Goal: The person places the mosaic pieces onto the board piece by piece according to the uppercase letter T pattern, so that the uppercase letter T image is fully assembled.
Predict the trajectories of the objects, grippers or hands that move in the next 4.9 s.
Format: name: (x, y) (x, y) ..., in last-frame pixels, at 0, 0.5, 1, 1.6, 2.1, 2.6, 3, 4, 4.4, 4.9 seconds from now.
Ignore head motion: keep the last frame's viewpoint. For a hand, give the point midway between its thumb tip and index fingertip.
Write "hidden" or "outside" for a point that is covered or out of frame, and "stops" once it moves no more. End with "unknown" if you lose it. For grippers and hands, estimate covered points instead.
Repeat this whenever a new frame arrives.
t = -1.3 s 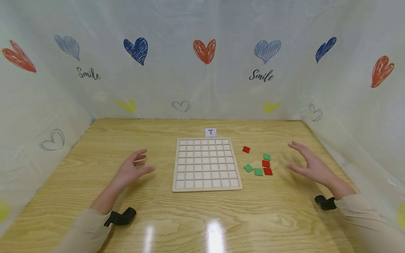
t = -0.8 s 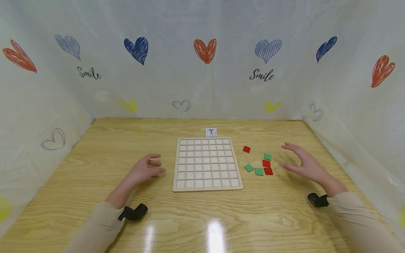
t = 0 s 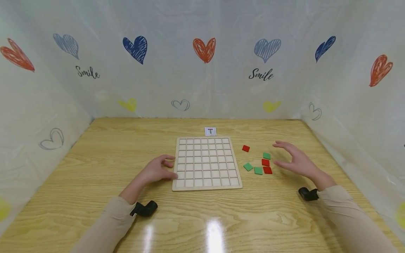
red square mosaic tile: (246, 148) (246, 148) (246, 148) (246, 148) (246, 148) (245, 148) (245, 148) (241, 149) (235, 149) (229, 149)
right hand: (274, 155) (267, 153) (260, 151) (253, 148) (248, 147) (244, 150) (244, 151) (239, 150) (233, 151) (227, 150)

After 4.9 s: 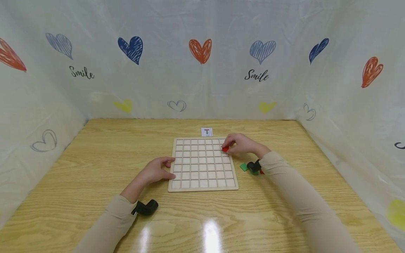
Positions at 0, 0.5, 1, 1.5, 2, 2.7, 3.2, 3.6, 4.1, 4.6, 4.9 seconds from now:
red square mosaic tile: (225, 149) (218, 149) (211, 149) (204, 149) (199, 147) (194, 147) stops
right hand: (223, 151) (216, 151) (208, 151) (201, 150) (196, 149) (191, 148) (191, 149) (194, 151) (199, 155) (207, 157) (213, 158)

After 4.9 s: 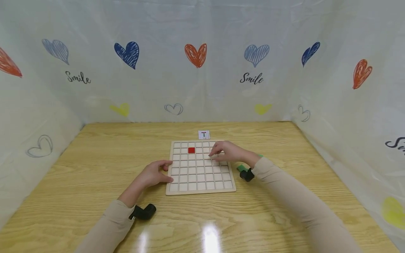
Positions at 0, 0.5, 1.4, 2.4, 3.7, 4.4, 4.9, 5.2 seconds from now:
red square mosaic tile: hidden (260, 172) (260, 172) hidden (260, 172) (257, 167) (248, 165) (243, 163)
right hand: (210, 160) (222, 161) (238, 167) (254, 173) (258, 175) (254, 169) (246, 167) (241, 165)

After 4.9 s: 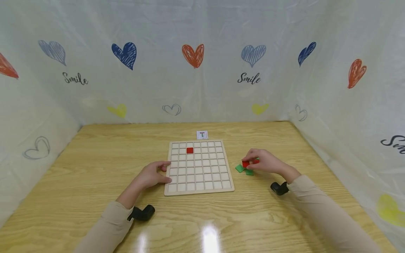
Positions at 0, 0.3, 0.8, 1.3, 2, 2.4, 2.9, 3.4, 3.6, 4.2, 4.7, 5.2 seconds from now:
red square mosaic tile: (246, 164) (241, 162) (233, 160) (227, 158) (218, 155) (213, 152) (207, 151) (202, 149) (200, 148) (197, 149) stops
right hand: (244, 166) (239, 165) (231, 162) (224, 160) (215, 157) (211, 154) (204, 152) (198, 150) (196, 150) (193, 151) (193, 151) (197, 150)

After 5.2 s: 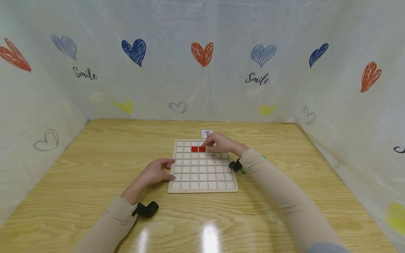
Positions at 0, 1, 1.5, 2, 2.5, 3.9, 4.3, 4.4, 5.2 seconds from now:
right hand: (202, 149) (217, 153) (226, 153) (235, 156) (241, 160) (261, 167) (259, 167) (259, 167) (252, 163)

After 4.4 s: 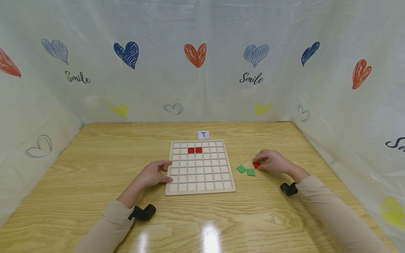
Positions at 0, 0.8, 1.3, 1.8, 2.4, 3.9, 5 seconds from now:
red square mosaic tile: (256, 164) (251, 161) (243, 159) (238, 158) (229, 155) (211, 150) (205, 150)
right hand: (255, 166) (248, 163) (241, 161) (236, 159) (226, 157) (207, 151) (202, 151)

